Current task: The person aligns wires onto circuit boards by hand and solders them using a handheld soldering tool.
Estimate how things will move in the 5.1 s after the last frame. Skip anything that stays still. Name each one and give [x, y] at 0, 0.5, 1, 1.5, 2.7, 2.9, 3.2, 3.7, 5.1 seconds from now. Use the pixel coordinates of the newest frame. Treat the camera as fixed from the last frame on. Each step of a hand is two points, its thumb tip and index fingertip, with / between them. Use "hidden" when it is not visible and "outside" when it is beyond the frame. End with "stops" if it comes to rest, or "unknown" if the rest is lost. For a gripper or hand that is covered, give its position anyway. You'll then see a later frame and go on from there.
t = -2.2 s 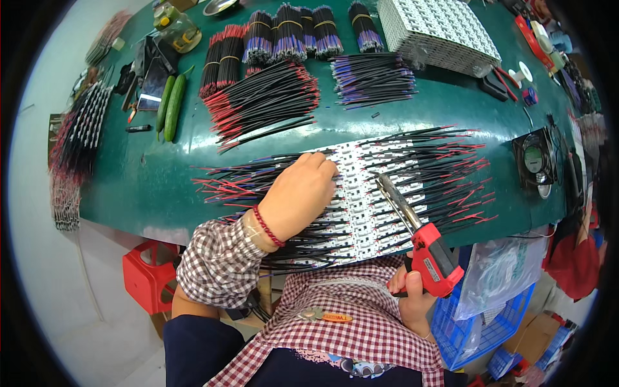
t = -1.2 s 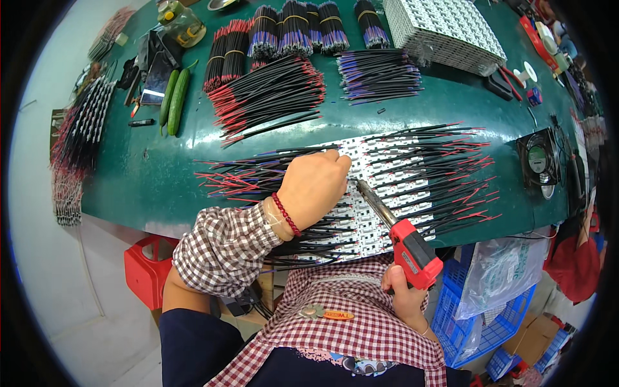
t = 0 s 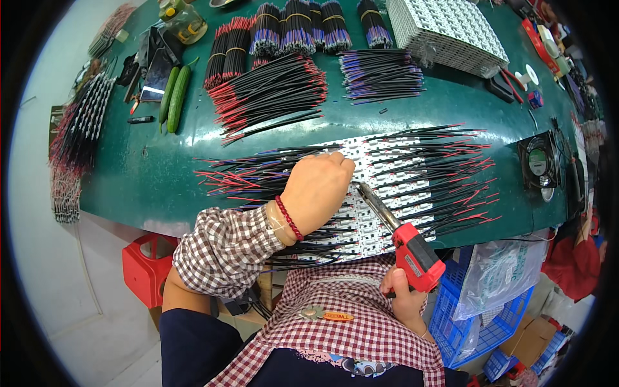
red soldering gun: [409, 245] [410, 245] [453, 244] [495, 247] [494, 253] [493, 255] [486, 256] [438, 251] [407, 257]
bunch of purple-tipped black wires: hidden hidden hidden hidden [369, 70] [367, 79] [370, 81] [298, 177] [308, 182]
left hand: [345, 180]/[339, 177] [340, 184]/[343, 178] [326, 204]/[337, 184] [382, 102]/[379, 87] [378, 69]/[381, 69] [375, 76]/[380, 74] [382, 90]/[381, 88] [339, 185]/[334, 169] [346, 189]/[336, 179]
right hand: [393, 271]/[393, 260] [393, 272]/[393, 258] [435, 268]/[431, 247] [479, 268]/[472, 247] [478, 272]/[472, 253] [475, 273]/[470, 253] [469, 276]/[463, 255] [427, 280]/[423, 254] [390, 280]/[393, 264]

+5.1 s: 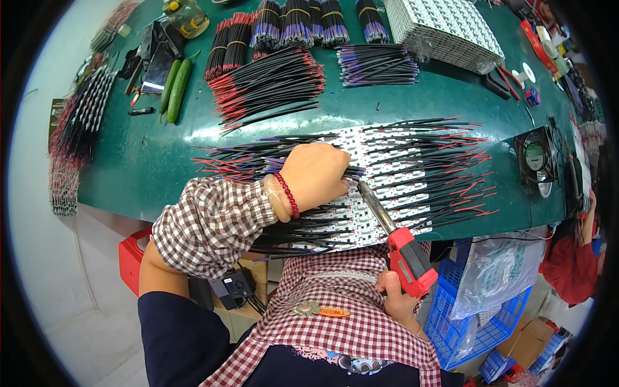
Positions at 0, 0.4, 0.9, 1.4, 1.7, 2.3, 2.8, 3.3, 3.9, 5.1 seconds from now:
red soldering gun: [403, 250] [402, 250] [403, 251] [419, 260] [423, 264] [410, 264] [403, 259] [404, 260] [406, 262] [409, 266]
bunch of purple-tipped black wires: [305, 172] [306, 176] [308, 178] [305, 180] [307, 173] [301, 188] [305, 187] [307, 186] [306, 190] [306, 191]
left hand: [342, 180]/[333, 169] [341, 184]/[332, 173] [342, 189]/[334, 175] [337, 188]/[333, 176] [342, 170]/[348, 152] [343, 192]/[334, 183] [342, 194]/[334, 183] [345, 194]/[335, 182] [342, 197]/[334, 184] [342, 198]/[335, 185]
right hand: [387, 273]/[389, 257] [386, 275]/[386, 267] [384, 277]/[381, 276] [399, 283]/[402, 262] [402, 289]/[405, 265] [390, 288]/[385, 292] [380, 287]/[380, 285] [386, 283]/[382, 289] [387, 288]/[387, 280] [388, 290]/[387, 284]

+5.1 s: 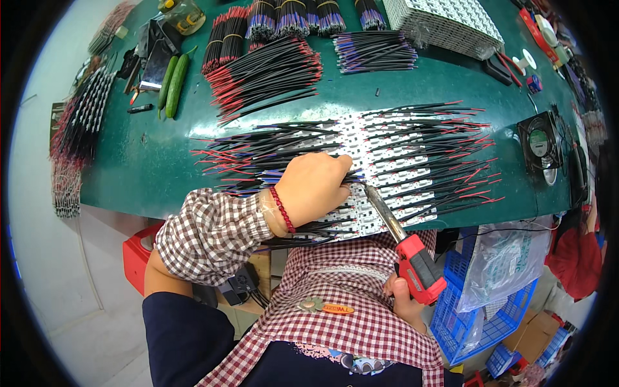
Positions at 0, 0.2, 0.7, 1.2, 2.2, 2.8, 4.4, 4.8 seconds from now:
left hand: [343, 186]/[336, 174] [342, 181]/[337, 167] [345, 186]/[337, 173] [349, 188]/[337, 178] [347, 185]/[339, 176] [345, 185]/[338, 177] [345, 193]/[336, 186] [346, 193]/[334, 187]

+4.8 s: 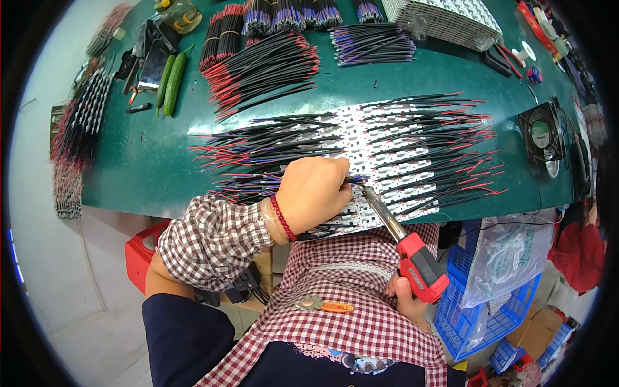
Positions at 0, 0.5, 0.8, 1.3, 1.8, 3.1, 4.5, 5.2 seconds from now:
red soldering gun: [414, 254] [409, 256] [417, 256] [410, 254] [416, 258] [430, 266] [415, 262] [416, 265]
bunch of purple-tipped black wires: [307, 182] [309, 180] [309, 179] [308, 180] [308, 181] [303, 190] [312, 194] [312, 196]
left hand: [346, 186]/[334, 180] [347, 185]/[337, 180] [347, 184]/[337, 179] [346, 187]/[336, 181] [346, 187]/[337, 181] [346, 193]/[337, 186] [349, 197]/[340, 190] [349, 201]/[342, 192]
right hand: [395, 282]/[393, 283] [385, 285]/[391, 278] [395, 282]/[392, 281] [389, 283]/[391, 282] [396, 283]/[395, 278] [409, 291]/[416, 264] [396, 289]/[403, 273] [396, 291]/[405, 270]

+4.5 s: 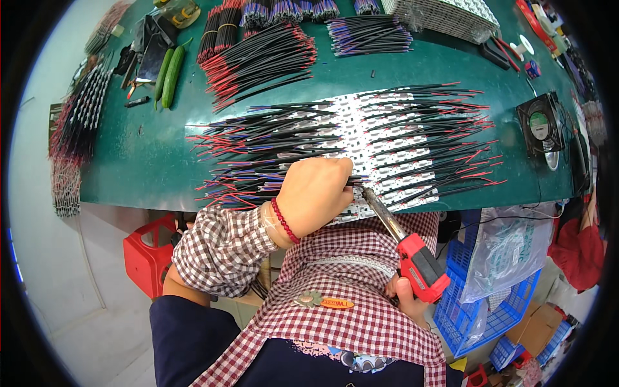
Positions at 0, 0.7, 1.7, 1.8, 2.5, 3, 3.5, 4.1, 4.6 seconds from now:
red soldering gun: [415, 254] [416, 257] [433, 264] [433, 264] [421, 265] stops
bunch of purple-tipped black wires: [309, 184] [309, 185] [308, 190] [303, 188] [306, 197] [307, 196] [307, 196] [308, 198] [314, 200]
left hand: [347, 187]/[338, 179] [347, 191]/[339, 182] [347, 197]/[340, 185] [346, 194]/[342, 184] [346, 197]/[340, 187] [347, 198]/[338, 190] [347, 196]/[335, 190] [347, 200]/[337, 192] [350, 203]/[342, 195]
right hand: [396, 282]/[402, 265] [395, 284]/[404, 263] [417, 285]/[412, 275] [415, 287]/[411, 276] [401, 289]/[399, 291] [396, 290]/[395, 290] stops

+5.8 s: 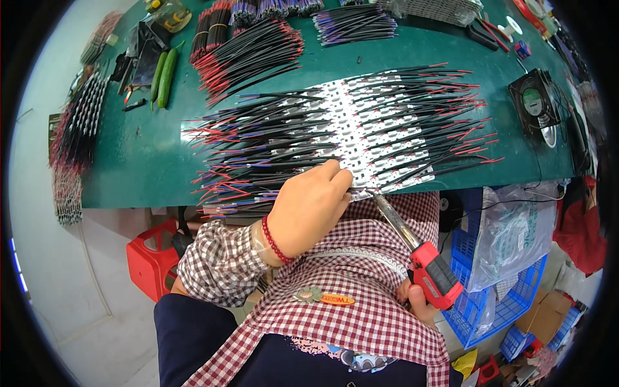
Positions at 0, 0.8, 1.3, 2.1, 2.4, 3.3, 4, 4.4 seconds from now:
red soldering gun: [427, 263] [419, 260] [422, 261] [420, 262] [419, 261] [419, 259] [476, 252] [531, 239]
left hand: [345, 196]/[342, 187] [348, 194]/[341, 186] [347, 193]/[342, 186] [346, 196]/[342, 191] [346, 196]/[344, 192] [349, 199]/[343, 191] [292, 177]/[280, 177] [399, 190]/[384, 133]
right hand: [407, 288]/[405, 289] [398, 290]/[400, 279] [402, 289]/[400, 286] [399, 289]/[401, 284] [400, 289]/[401, 284] [398, 289]/[401, 279] [460, 274]/[455, 250] [516, 262]/[506, 230]

